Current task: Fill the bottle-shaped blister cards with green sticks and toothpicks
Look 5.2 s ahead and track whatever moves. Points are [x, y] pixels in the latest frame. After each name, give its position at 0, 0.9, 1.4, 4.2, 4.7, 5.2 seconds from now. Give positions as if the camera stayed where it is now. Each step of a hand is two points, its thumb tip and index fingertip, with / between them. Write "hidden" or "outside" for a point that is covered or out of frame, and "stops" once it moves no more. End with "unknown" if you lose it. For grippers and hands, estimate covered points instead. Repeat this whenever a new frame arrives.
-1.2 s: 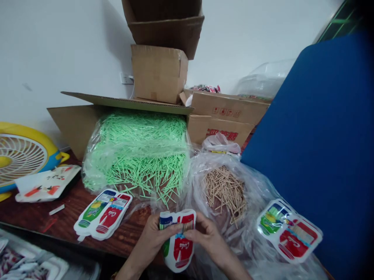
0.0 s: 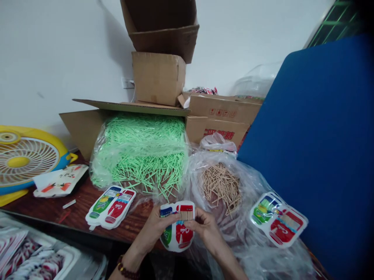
bottle-shaped green and red cola pack: [177, 226] [285, 217] [242, 210] stops
left hand: [182, 215]/[183, 215] [170, 211]/[170, 205] [107, 200]/[102, 195] [105, 194]/[101, 197] [108, 192]/[104, 195] [107, 192]/[107, 195]
right hand: [185, 223]/[186, 218] [293, 214]/[292, 212] [227, 201]/[228, 194] [165, 177]/[165, 174] [164, 180]/[163, 182] [168, 175]/[168, 179]

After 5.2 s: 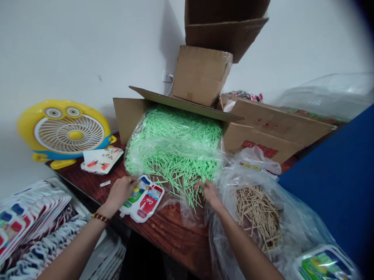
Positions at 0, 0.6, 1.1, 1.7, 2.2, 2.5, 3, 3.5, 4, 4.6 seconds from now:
bottle-shaped green and red cola pack: [143, 198] [143, 196] [142, 195] [144, 194] [146, 193] [154, 196] [175, 248] [190, 270] [190, 270] outside
small bunch of green sticks: hidden [205, 184] hidden hidden [202, 195] [203, 197] [205, 201] [212, 211] [213, 217] [215, 219]
left hand: [140, 182]/[140, 185] [137, 180]/[137, 180] [137, 178]/[136, 179] [146, 180]/[140, 181] [148, 177]/[141, 181] [154, 180]/[151, 182] [175, 220]/[170, 227] [186, 232]/[182, 243] [190, 230]/[184, 242] [198, 243]/[190, 254]

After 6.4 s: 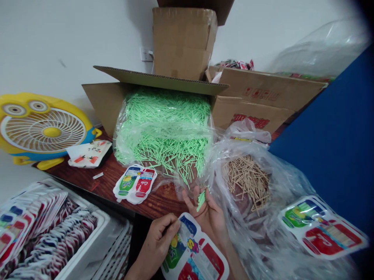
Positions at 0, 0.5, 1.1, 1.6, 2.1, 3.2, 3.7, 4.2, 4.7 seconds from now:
bottle-shaped green and red cola pack: [193, 253] [194, 254] [191, 249] [188, 232] [191, 220] [194, 215] [195, 211] [197, 223] [211, 231]
small bunch of green sticks: [201, 200] [201, 201] [200, 206] [187, 204] [189, 198] [188, 198] hidden hidden hidden
left hand: [180, 221]/[175, 237] [179, 222]/[176, 239] [179, 215]/[179, 227] [181, 199]/[182, 207] [184, 195]/[187, 199] [185, 194]/[187, 200] [190, 202]/[192, 198] [203, 214]/[199, 204] [216, 222]/[213, 226]
right hand: [206, 188]/[207, 189] [205, 194]/[202, 191] [198, 204]/[193, 200] [193, 192]/[185, 183] [199, 203]/[192, 190] [194, 199]/[187, 202] [204, 198]/[200, 193] [203, 208]/[204, 212] [216, 215]/[219, 223]

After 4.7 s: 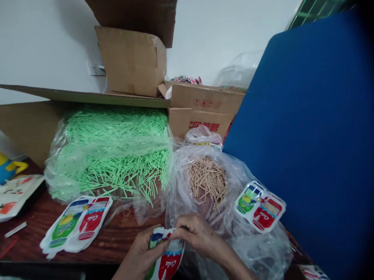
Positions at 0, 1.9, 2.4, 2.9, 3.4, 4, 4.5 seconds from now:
bottle-shaped green and red cola pack: [166, 254] [167, 254] [164, 259] [164, 261] [163, 263] [162, 266] [162, 269]
left hand: [170, 240]/[169, 245] [171, 248]/[166, 257] [167, 250]/[165, 258] stops
right hand: [171, 232]/[176, 239] [205, 177]/[210, 179] unknown

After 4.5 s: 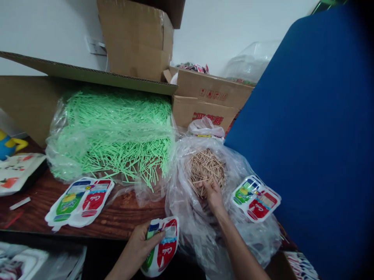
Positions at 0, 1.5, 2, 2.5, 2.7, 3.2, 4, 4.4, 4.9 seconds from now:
bottle-shaped green and red cola pack: [161, 246] [175, 248] [177, 245] [177, 241] [178, 240] [177, 240] [177, 227] [175, 221] [173, 216]
small bunch of brown toothpicks: [205, 184] [197, 198] [194, 204] [196, 203] [195, 205] [196, 207] [186, 215] [183, 211] [183, 207]
left hand: [165, 231]/[162, 238] [181, 231]/[181, 235] [181, 230]/[182, 230] [183, 230]/[183, 232] [183, 230]/[183, 233] [183, 229]/[184, 229] [180, 216]/[181, 216] [177, 211]/[175, 213] [175, 209]/[172, 205]
right hand: [203, 180]/[200, 179] [202, 189]/[202, 187] [197, 196]/[198, 193] [199, 192]/[199, 191] [198, 193]/[199, 191] [199, 198]/[200, 193] [190, 205]/[183, 193] [182, 220]/[178, 205] [182, 214]/[180, 206]

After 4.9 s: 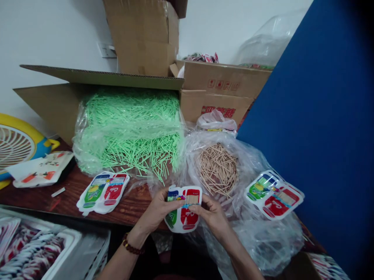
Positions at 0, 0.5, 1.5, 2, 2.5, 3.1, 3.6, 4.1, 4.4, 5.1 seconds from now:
bottle-shaped green and red cola pack: [183, 208] [183, 212] [250, 194] [284, 197] [267, 191] stops
bottle-shaped green and red cola pack: [105, 192] [105, 192] [105, 192] [105, 192] [105, 192] [105, 191] [104, 190] [93, 189] [101, 194] [134, 214]
left hand: [185, 202]/[182, 198] [188, 205]/[185, 202] [185, 194]/[187, 187] [164, 192]/[166, 189] [94, 188]/[90, 184] [95, 184]/[91, 182] [96, 184]/[92, 180] [85, 184]/[86, 187] [98, 189]/[99, 187] [128, 206]/[132, 204]
right hand: [191, 207]/[189, 199] [194, 210]/[192, 202] [262, 196]/[260, 190] [291, 199]/[297, 198] [225, 185]/[222, 178] [172, 162]/[177, 161] [170, 164]/[172, 162] [166, 168]/[168, 164] [161, 166]/[164, 165] [157, 167]/[158, 165]

